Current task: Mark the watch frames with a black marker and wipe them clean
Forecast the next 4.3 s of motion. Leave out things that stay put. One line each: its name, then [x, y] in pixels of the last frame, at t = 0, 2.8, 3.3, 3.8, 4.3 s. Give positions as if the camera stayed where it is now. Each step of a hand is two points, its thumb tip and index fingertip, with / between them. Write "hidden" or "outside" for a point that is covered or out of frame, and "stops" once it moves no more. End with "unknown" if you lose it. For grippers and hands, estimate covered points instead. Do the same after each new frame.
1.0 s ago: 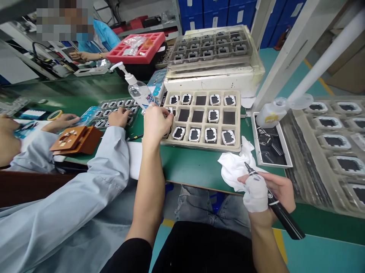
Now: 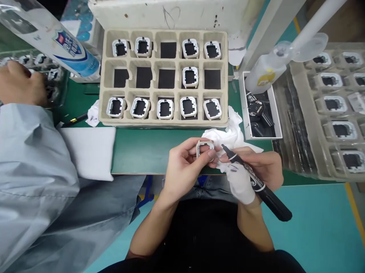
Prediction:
black marker: [257, 184] hidden [273, 175] [264, 186] [268, 179]
left hand: [221, 150]/[214, 144] [217, 148]/[215, 149] [217, 149]/[217, 149] stops

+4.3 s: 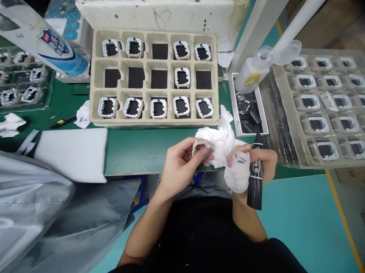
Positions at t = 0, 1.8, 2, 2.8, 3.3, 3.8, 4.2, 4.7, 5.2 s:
white watch frame: [201, 147] [201, 150] [201, 150] [200, 149] [200, 149] [223, 160] [243, 156] [241, 179] [233, 168]
black marker: [256, 170] hidden hidden hidden [303, 71] [295, 159] [284, 182] [277, 180] [292, 193]
white wiping cloth: [227, 148] hidden hidden hidden [245, 117] [252, 133] [252, 138] [243, 142] [254, 149]
left hand: [211, 147]/[211, 148] [211, 150]/[212, 152] [210, 150]/[212, 152] [210, 150]/[211, 151] [210, 150]/[211, 151] [231, 166]/[237, 161] [251, 164]/[262, 158] [243, 179]/[262, 176] [245, 175]/[251, 170]

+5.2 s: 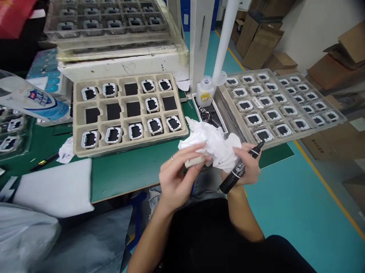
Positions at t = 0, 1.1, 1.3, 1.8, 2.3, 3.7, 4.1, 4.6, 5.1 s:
white watch frame: [195, 161] [202, 152] [202, 152] [193, 157] [181, 153] [183, 156] [182, 155] [184, 156] [180, 154]
black marker: [240, 168] [239, 161] [238, 158] [242, 154] [213, 156] [205, 156] [206, 154] [205, 156] [216, 153]
white wiping cloth: [211, 144] [211, 143] [208, 144] [206, 144] [195, 146] [191, 144] [192, 144] [191, 144] [195, 144]
left hand: [204, 163]/[208, 159] [210, 156]/[212, 151] [209, 155]/[212, 153] [200, 159]/[203, 155] [191, 150]/[191, 153] [190, 153]/[191, 160] [191, 153]/[191, 160] [190, 155]/[192, 160] [189, 149]/[187, 154]
right hand: [231, 156]/[232, 148] [230, 146]/[229, 144] [221, 146]/[228, 146] [227, 133]/[232, 140] [197, 148]/[199, 146] [189, 153]/[189, 155] [191, 152]/[191, 156] [191, 154]/[191, 157] [199, 144]/[200, 146]

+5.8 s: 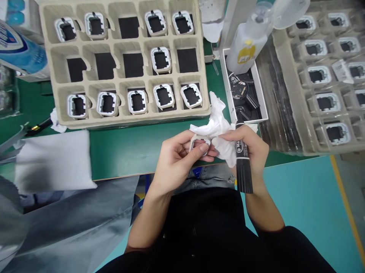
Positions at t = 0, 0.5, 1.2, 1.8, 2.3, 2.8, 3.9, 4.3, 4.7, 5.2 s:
black marker: [242, 154] [238, 154] [234, 153] [249, 150] [253, 151] [247, 149] [235, 153] [232, 154] stops
left hand: [212, 144]/[211, 146] [214, 144]/[210, 145] [213, 147]/[213, 151] [211, 146]/[211, 142] [207, 138]/[207, 132] [208, 134]/[207, 130] [207, 145]/[213, 141] [207, 145]/[212, 151] [205, 146]/[211, 154] [206, 145]/[211, 155]
right hand: [216, 144]/[219, 145] [211, 145]/[216, 147] [208, 144]/[213, 150] [220, 135]/[223, 142] [224, 132]/[224, 140] [223, 140]/[226, 141] [219, 146]/[226, 153] [219, 146]/[225, 154] [219, 148]/[225, 156] [220, 149]/[225, 155]

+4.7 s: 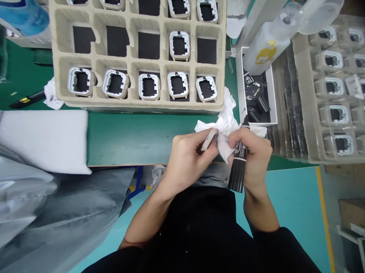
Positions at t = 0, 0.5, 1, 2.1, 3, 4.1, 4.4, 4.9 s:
white watch frame: [209, 140] [209, 139] [210, 140] [208, 139] [205, 137] [203, 135] [205, 133] [207, 133]
black marker: [240, 154] [240, 154] [241, 154] [237, 158] [247, 153] [257, 154] [260, 162] [266, 164]
white wiping cloth: [225, 128] [226, 128] [226, 128] [225, 127] [226, 131] [228, 132] [230, 134] [236, 134]
left hand: [213, 143]/[219, 152] [215, 142]/[218, 153] [215, 143]/[217, 156] [216, 141]/[216, 156] [220, 138]/[220, 134] [218, 132]/[217, 129] [222, 133]/[219, 127] [220, 134]/[219, 127]
right hand: [228, 147]/[234, 155] [229, 148]/[234, 155] [229, 149]/[233, 155] [226, 148]/[232, 155] [225, 138]/[234, 149] [236, 135]/[244, 139] [242, 143]/[246, 140] [236, 150]/[249, 144]

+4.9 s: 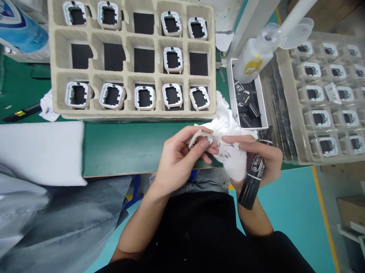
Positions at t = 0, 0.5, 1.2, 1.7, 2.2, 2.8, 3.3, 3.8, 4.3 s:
white watch frame: [201, 140] [204, 144] [207, 146] stops
black marker: [256, 168] [254, 164] [253, 165] [263, 165] [273, 165] [244, 160] [250, 156] [245, 158] [246, 162]
white wiping cloth: [228, 140] [228, 139] [228, 138] [232, 138] [236, 138] [224, 132] stops
left hand: [213, 140]/[212, 134] [216, 146]/[216, 138] [222, 150]/[220, 141] [227, 143]/[221, 139] [222, 143]/[221, 138] [220, 146]/[220, 139] [225, 146]/[220, 143] [226, 146]/[219, 140] [220, 146]/[219, 138]
right hand: [229, 155]/[240, 149] [236, 149]/[243, 154] [232, 151]/[238, 150] unknown

